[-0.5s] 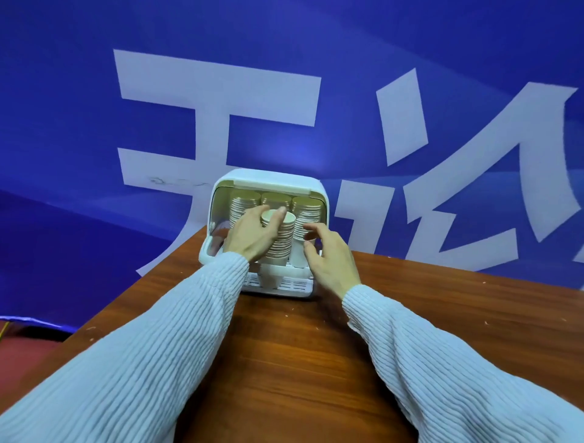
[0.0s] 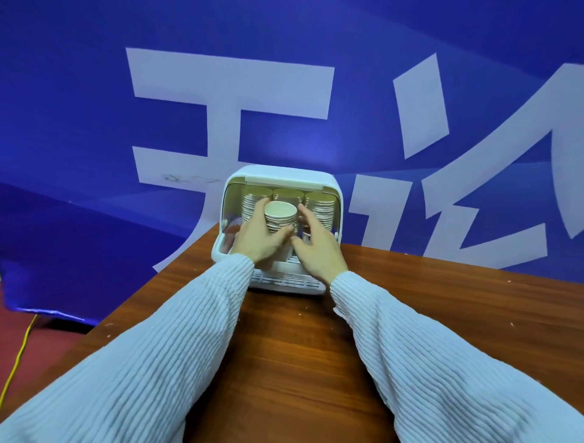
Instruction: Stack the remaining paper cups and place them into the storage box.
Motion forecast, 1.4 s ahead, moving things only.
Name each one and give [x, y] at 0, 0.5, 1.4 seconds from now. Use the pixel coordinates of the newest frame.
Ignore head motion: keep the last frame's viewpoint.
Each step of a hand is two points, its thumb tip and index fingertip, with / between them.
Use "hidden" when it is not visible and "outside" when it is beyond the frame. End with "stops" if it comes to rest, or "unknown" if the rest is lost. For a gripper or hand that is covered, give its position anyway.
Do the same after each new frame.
clear storage box lid: [283, 182] [277, 182] [279, 219]
left hand: [291, 228]/[267, 200] [278, 234]/[251, 195] [267, 254]/[265, 252]
right hand: [292, 236]/[298, 204] [311, 195]/[306, 180] [295, 273]/[297, 258]

